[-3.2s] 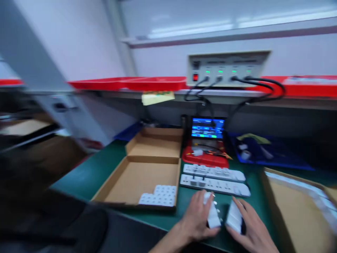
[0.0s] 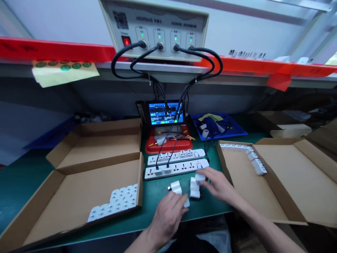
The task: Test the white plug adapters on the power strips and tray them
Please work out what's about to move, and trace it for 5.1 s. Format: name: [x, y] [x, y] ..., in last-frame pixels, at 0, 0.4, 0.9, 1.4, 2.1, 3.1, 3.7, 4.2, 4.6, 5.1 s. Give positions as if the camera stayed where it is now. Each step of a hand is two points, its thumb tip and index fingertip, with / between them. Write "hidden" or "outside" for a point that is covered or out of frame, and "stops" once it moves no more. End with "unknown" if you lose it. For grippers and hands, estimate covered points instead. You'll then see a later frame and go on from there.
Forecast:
white plug adapter: [158, 172] [158, 172] [158, 172] [158, 172] [158, 172] hidden [157, 169] [156, 178] [94, 197] hidden
white plug adapter: [167, 171] [167, 171] [167, 171] [167, 171] hidden hidden [168, 162] [167, 172] [104, 195] hidden
white plug adapter: [186, 202] [184, 166] hidden hidden [185, 167] stops
white plug adapter: [200, 176] [193, 164] stops
black test cable: [160, 150] [160, 150] [160, 150] [159, 149] [181, 146] stops
black test cable: [173, 149] [173, 149] [173, 149] [175, 147] [197, 150] [195, 150] stops
left hand: [184, 203]/[189, 195] [181, 167]/[185, 165] [177, 169]/[179, 165] [157, 168]/[158, 169] [184, 162]/[186, 164] [179, 166]/[180, 161] [158, 171]/[162, 165] [166, 177]/[162, 164] [103, 185]/[102, 192] [148, 188]/[146, 177]
right hand: [200, 181]/[195, 175] [196, 166]/[191, 162] [191, 166]/[187, 162] [169, 162]/[170, 164] [195, 162]/[197, 165] [190, 162]/[191, 164] [169, 165]/[166, 160] [169, 173]/[168, 168] [194, 180]/[189, 176] [188, 174]/[185, 170]

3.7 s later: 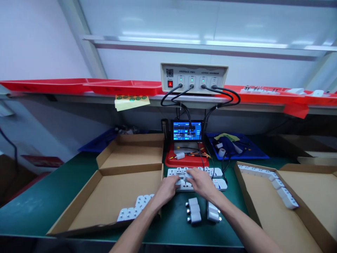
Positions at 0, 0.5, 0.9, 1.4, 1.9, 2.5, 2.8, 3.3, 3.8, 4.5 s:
white plug adapter: [179, 182] [185, 188] [130, 199] hidden hidden hidden hidden hidden hidden hidden
white plug adapter: [188, 176] [189, 186] [132, 200] hidden hidden hidden hidden hidden hidden hidden
white plug adapter: hidden hidden hidden [205, 192] [186, 184] stops
black test cable: [202, 159] [202, 159] [202, 159] [202, 159] [202, 159] [202, 159] [202, 159] [187, 161] [179, 162] [181, 164]
black test cable: [213, 165] [213, 165] [213, 165] [213, 165] [213, 165] [212, 167] [213, 169] [206, 165] [192, 162] [192, 164]
left hand: [177, 184]/[181, 180] [189, 190]/[184, 177] [133, 190]/[131, 196] [170, 200]/[167, 188] [195, 225]/[197, 221] [175, 185]/[178, 185] [195, 184]/[195, 180] [189, 176]/[189, 179] [177, 178]/[177, 181] [185, 179]/[185, 176]
right hand: [188, 180]/[186, 175] [191, 186]/[189, 182] [212, 200]/[207, 195] [206, 192]/[202, 188] [194, 186]/[187, 184] [210, 181]/[210, 183] [213, 182]/[213, 183] [202, 179]/[202, 182] [187, 179]/[187, 181] [208, 186]/[205, 180]

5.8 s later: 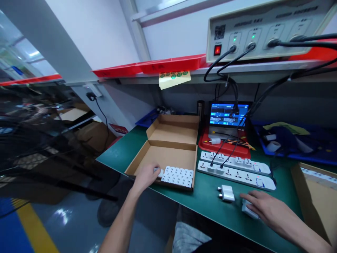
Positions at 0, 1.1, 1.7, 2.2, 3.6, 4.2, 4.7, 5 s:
white plug adapter: [221, 171] [221, 171] [221, 171] [221, 171] [221, 171] [221, 171] [221, 167] [216, 178]
white plug adapter: hidden [241, 183] [240, 176] hidden [243, 179] stops
black test cable: [217, 151] [217, 151] [217, 151] [219, 149] [247, 155] stops
black test cable: [232, 152] [232, 152] [232, 152] [237, 154] [260, 165] [262, 161] stops
left hand: [160, 167]/[160, 171] [240, 188]/[243, 183] [238, 178]/[242, 176] [213, 167]/[214, 168] [243, 175]/[243, 173] [211, 171]/[216, 168] [212, 157]/[211, 154] [211, 174]/[206, 163]
right hand: [249, 202]/[241, 198] [259, 184]/[252, 180] [251, 181]/[247, 175] [227, 166]/[228, 168] [257, 178]/[259, 182] [235, 174]/[234, 173] [222, 168]/[219, 163] [224, 177]/[220, 173]

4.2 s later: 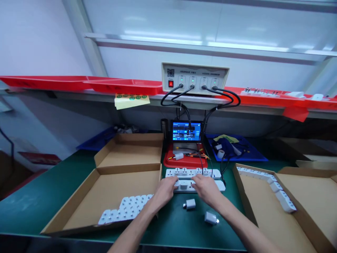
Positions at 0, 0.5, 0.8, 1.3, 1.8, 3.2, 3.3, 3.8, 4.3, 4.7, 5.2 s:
white plug adapter: [184, 186] [181, 181] [176, 193] [98, 215] hidden hidden hidden hidden hidden hidden hidden
white plug adapter: [176, 185] [172, 179] [170, 192] [94, 216] hidden hidden hidden hidden hidden hidden hidden
white plug adapter: [191, 204] [191, 204] [191, 204] [191, 204] [191, 204] [182, 186] [181, 186] [177, 187] stops
white plug adapter: [211, 218] [211, 218] [211, 218] [204, 214] [185, 184] hidden hidden hidden [183, 187] stops
black test cable: [201, 160] [201, 160] [201, 160] [201, 160] [201, 160] [201, 160] [201, 160] [185, 161] [177, 162] [178, 162] [181, 166]
black test cable: [212, 166] [212, 166] [212, 166] [212, 166] [212, 166] [211, 171] [211, 171] [202, 164] [191, 162] [191, 163] [191, 166]
left hand: [174, 187]/[178, 183] [173, 173]/[173, 170] [171, 191]/[168, 180] [98, 204]/[92, 218] [176, 204]/[178, 197] [184, 185]/[185, 182] [193, 184]/[194, 180] [185, 177]/[186, 181] [175, 179]/[175, 182] [175, 179]/[175, 183] [189, 177]/[187, 174]
right hand: [194, 184]/[193, 183] [182, 181]/[180, 177] [183, 190]/[180, 187] [204, 209]/[203, 213] [189, 184]/[185, 181] [209, 184]/[209, 184] [209, 183]/[209, 184] [197, 182]/[195, 183] [186, 181]/[185, 183] [186, 182]/[186, 182] [212, 188]/[210, 186]

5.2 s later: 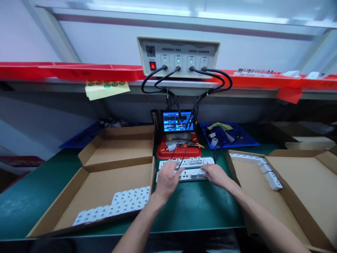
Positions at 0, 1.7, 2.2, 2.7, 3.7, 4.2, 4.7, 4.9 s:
stack of white plug adapters: [239, 155] [239, 155] [239, 155] [239, 155] [244, 159] [246, 159] [247, 161] [247, 162]
stack of white plug adapters: [273, 181] [273, 181] [274, 176] [270, 177] [262, 169] stops
right hand: [206, 175]/[204, 174] [216, 188]/[214, 185] [277, 184]/[277, 185] [270, 179]/[273, 177] [259, 174]/[265, 168] [260, 176]/[257, 162] [264, 175]/[258, 165] [263, 176]/[258, 159]

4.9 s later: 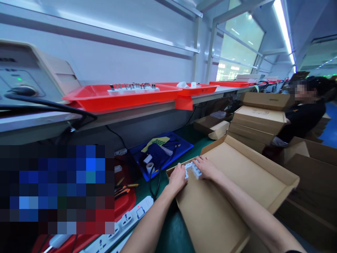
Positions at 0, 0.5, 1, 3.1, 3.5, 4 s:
stack of white plug adapters: [186, 171] [192, 175] [194, 177] outside outside outside
stack of white plug adapters: [196, 170] [197, 172] [198, 175] hidden hidden outside
left hand: [184, 181]/[185, 171] [193, 183]/[192, 168] [196, 185]/[194, 168] unknown

